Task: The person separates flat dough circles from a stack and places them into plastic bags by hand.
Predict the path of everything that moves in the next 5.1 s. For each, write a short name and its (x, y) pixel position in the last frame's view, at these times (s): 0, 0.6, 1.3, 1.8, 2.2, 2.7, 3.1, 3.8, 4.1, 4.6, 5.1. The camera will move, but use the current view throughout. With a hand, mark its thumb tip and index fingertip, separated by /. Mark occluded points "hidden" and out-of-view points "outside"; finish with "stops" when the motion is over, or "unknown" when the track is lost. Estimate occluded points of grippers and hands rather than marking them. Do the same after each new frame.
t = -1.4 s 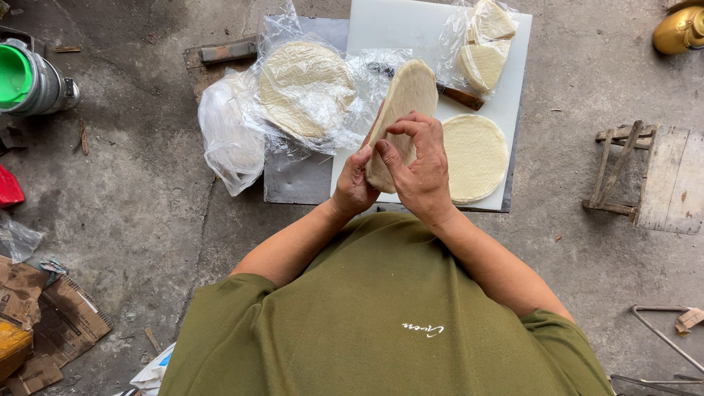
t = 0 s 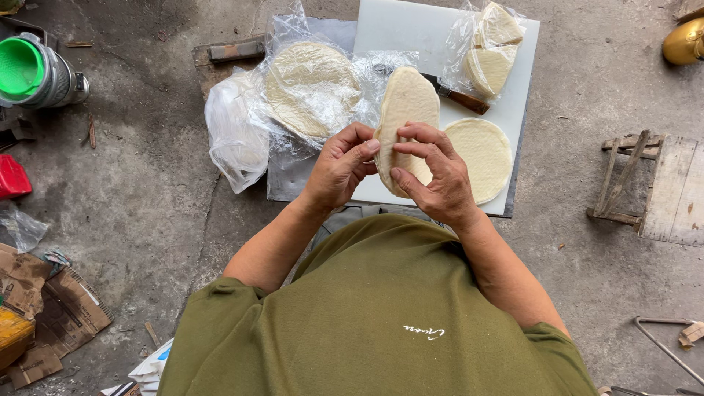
round stack of dough sheets: (405, 130) (393, 116) (393, 119) (383, 143) (383, 138) (375, 153) (390, 162) (397, 134) (380, 128) (363, 123) (349, 110)
flat dough circle with torn flap: (410, 130) (397, 117) (398, 121) (418, 143) (405, 136) (457, 143) (466, 151) (455, 156) (472, 157) (469, 154) (505, 140)
left hand: (371, 142)/(379, 142) (388, 158)/(390, 151) (395, 159)/(397, 152) (369, 145)/(365, 144) (384, 147)/(379, 134) (351, 139)/(363, 132) (375, 138)/(384, 131) (393, 161)/(397, 137) (355, 142)/(370, 125) (341, 115)/(364, 81) (383, 114)/(386, 100)
right hand: (393, 174)/(397, 151) (395, 163)/(401, 154) (403, 152)/(404, 139) (439, 129)/(433, 128) (403, 147)/(407, 140) (484, 131)/(476, 134) (479, 130)/(486, 130) (465, 123)/(460, 121) (477, 129)/(468, 122) (479, 129)/(472, 122) (537, 118)/(525, 108)

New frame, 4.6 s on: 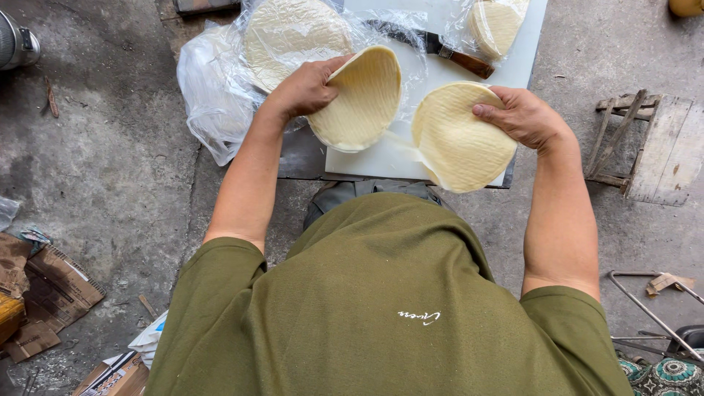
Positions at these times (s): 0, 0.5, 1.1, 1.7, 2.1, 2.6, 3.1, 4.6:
round stack of dough sheets: (357, 101) (344, 86) (354, 85) (354, 85) (354, 85) (354, 85) (334, 121) (305, 93)
flat dough circle with torn flap: (464, 136) (504, 122) (433, 137) (374, 114) (362, 83) (359, 94) (348, 118) (323, 95)
clear plastic bag: (398, 61) (398, 61) (398, 61) (398, 61) (404, 66) (407, 68) (421, 34) (316, 89)
left hand: (332, 91)/(357, 54) (376, 91)/(380, 75) (421, 135)/(423, 123) (358, 138)/(371, 123) (314, 85)/(336, 74) (340, 93)/(307, 75) (318, 116)/(318, 108) (293, 85)/(290, 57)
right hand: (476, 109)/(469, 102) (538, 100)/(526, 89) (470, 123)/(483, 115) (379, 174)/(379, 147) (394, 135)/(400, 117) (406, 89)/(418, 90) (453, 32)/(447, 47) (383, 74)/(388, 62)

